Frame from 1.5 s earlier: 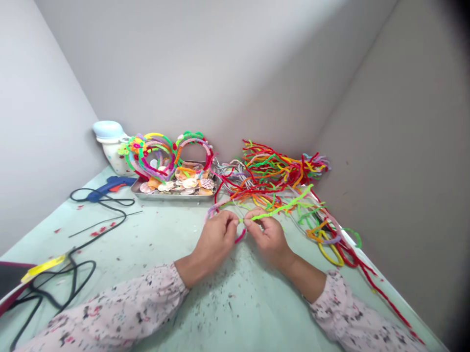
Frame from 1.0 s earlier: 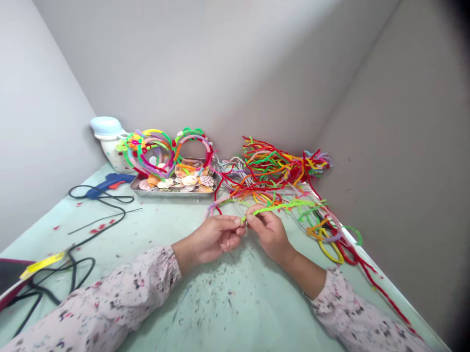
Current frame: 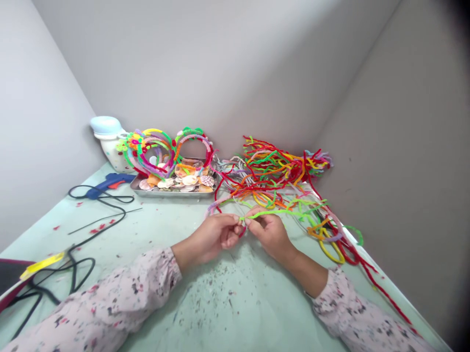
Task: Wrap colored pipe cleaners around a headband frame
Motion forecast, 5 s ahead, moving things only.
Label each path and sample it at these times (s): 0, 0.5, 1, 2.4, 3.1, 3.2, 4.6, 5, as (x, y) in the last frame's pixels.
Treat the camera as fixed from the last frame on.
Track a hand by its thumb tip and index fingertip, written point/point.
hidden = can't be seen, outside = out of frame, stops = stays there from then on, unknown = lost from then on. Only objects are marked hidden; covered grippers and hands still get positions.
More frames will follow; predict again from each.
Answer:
lime green pipe cleaner: (283, 211) (283, 208) (283, 208) (324, 236) (324, 260) (314, 261) (322, 193) (308, 185)

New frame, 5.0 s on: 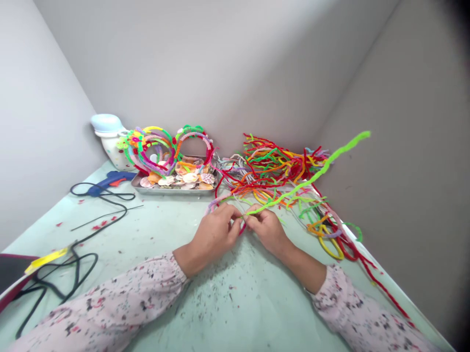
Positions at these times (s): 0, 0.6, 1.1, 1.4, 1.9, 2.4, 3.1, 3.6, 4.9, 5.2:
lime green pipe cleaner: (308, 182) (309, 191) (327, 192) (293, 174) (294, 183) (305, 181) (275, 186) (293, 194) (274, 196) (274, 192)
left hand: (238, 221)/(241, 221) (233, 215)/(233, 221) (241, 218)/(241, 220) (242, 217)/(242, 221) (237, 214)/(235, 225) (241, 221)/(244, 219) (245, 221)/(243, 229) (238, 217)/(240, 225) (256, 228)/(251, 230) (253, 224)/(248, 227)
right hand: (245, 217)/(247, 223) (246, 221)/(245, 225) (250, 214)/(250, 220) (248, 216)/(249, 222) (248, 216)/(249, 221) (251, 213)/(252, 220) (252, 208)/(250, 213) (268, 203)/(254, 210) (261, 202)/(251, 212) (272, 194)/(260, 200)

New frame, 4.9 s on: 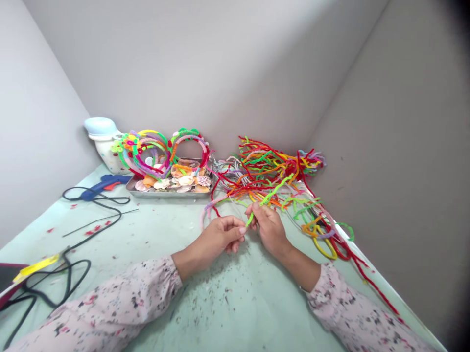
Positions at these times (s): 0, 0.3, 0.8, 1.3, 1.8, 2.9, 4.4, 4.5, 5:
lime green pipe cleaner: (268, 198) (268, 194) (268, 192) (281, 201) (284, 200) (284, 208) (221, 258) (221, 260) (213, 267)
left hand: (251, 229)/(246, 231) (248, 226)/(244, 229) (254, 235)/(246, 240) (252, 241)/(250, 246) (255, 242)/(251, 249) (262, 255)/(257, 257) (242, 219)/(250, 230) stops
right hand: (255, 204)/(246, 214) (266, 196)/(255, 202) (267, 192)/(260, 199) (309, 167)/(303, 172) (312, 165)/(310, 169) (313, 170)/(320, 175) (258, 201)/(256, 202) (257, 201)/(255, 202) (254, 202)/(253, 208)

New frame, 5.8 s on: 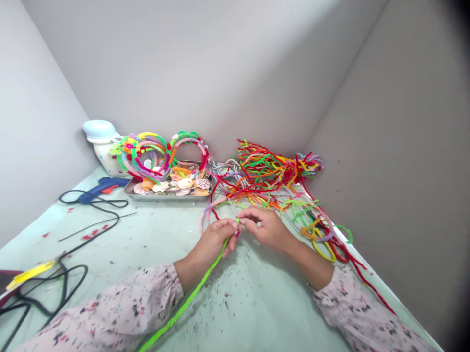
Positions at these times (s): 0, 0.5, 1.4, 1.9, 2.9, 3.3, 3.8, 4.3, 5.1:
lime green pipe cleaner: (203, 280) (205, 286) (205, 290) (201, 287) (201, 282) (199, 282) (200, 291) (204, 290) (203, 286)
left hand: (240, 224)/(241, 230) (242, 231)/(241, 238) (245, 231)/(243, 236) (248, 230)/(246, 238) (248, 225)/(248, 231) (245, 226)/(246, 232) (246, 229)/(243, 236) (247, 230)/(242, 238) (244, 223)/(242, 230)
right hand: (243, 221)/(237, 221) (242, 226)/(236, 228) (244, 225)/(238, 229) (246, 221)/(243, 225) (246, 213)/(250, 220) (244, 214)/(245, 222) (243, 214)/(247, 221) (243, 217)/(248, 225) (247, 206)/(246, 219)

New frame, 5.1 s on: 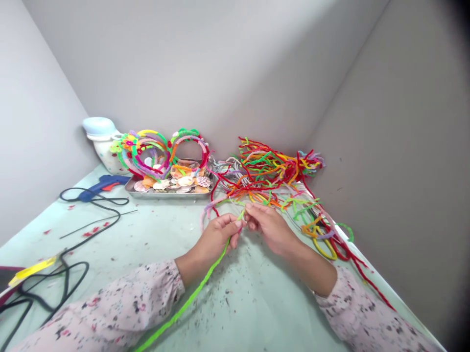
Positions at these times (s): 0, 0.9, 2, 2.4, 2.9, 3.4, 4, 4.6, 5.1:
lime green pipe cleaner: (203, 283) (208, 272) (222, 263) (239, 240) (258, 226) (267, 220) (280, 213) (287, 213) (268, 196)
left hand: (245, 220)/(242, 228) (244, 218)/(247, 228) (251, 228)/(251, 237) (250, 227)/(250, 240) (252, 231)/(254, 242) (254, 236)/(254, 247) (255, 241)/(252, 249) (262, 251)/(258, 256) (248, 228)/(245, 237)
right hand: (247, 203)/(246, 217) (253, 204)/(255, 210) (265, 195)/(272, 200) (278, 187)/(284, 192) (290, 181)/(297, 186) (302, 177)/(310, 183) (309, 177)/(318, 182) (312, 174)/(322, 182) (314, 171)/(312, 178)

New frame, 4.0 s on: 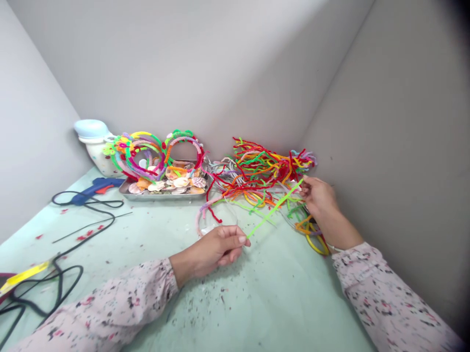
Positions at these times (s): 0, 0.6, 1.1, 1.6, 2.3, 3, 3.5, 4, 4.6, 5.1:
lime green pipe cleaner: (273, 210) (280, 210) (261, 194) (264, 192) (290, 204) (282, 196) (280, 198) (304, 196) (317, 225) (299, 245)
thin headband frame partly wrapped in pink and purple: (217, 220) (217, 220) (217, 220) (217, 220) (216, 219) (216, 219) (217, 218) (216, 219) (216, 209) (217, 206)
left hand: (249, 238)/(246, 246) (256, 248)/(252, 252) (243, 226)/(240, 235) (233, 215)/(238, 227) (231, 222)/(228, 231) (231, 224)/(229, 232) (230, 223)/(228, 233) (233, 224)/(232, 221) (227, 221)/(229, 220) (228, 219)/(229, 222)
right hand: (301, 175)/(310, 180) (304, 172)/(313, 179) (305, 169)/(304, 176) (241, 211)/(238, 215) (238, 220)/(236, 222) (240, 216)/(237, 222) (240, 216)/(240, 226) (248, 204)/(248, 211) (246, 211)/(246, 209) (240, 219)/(243, 217)

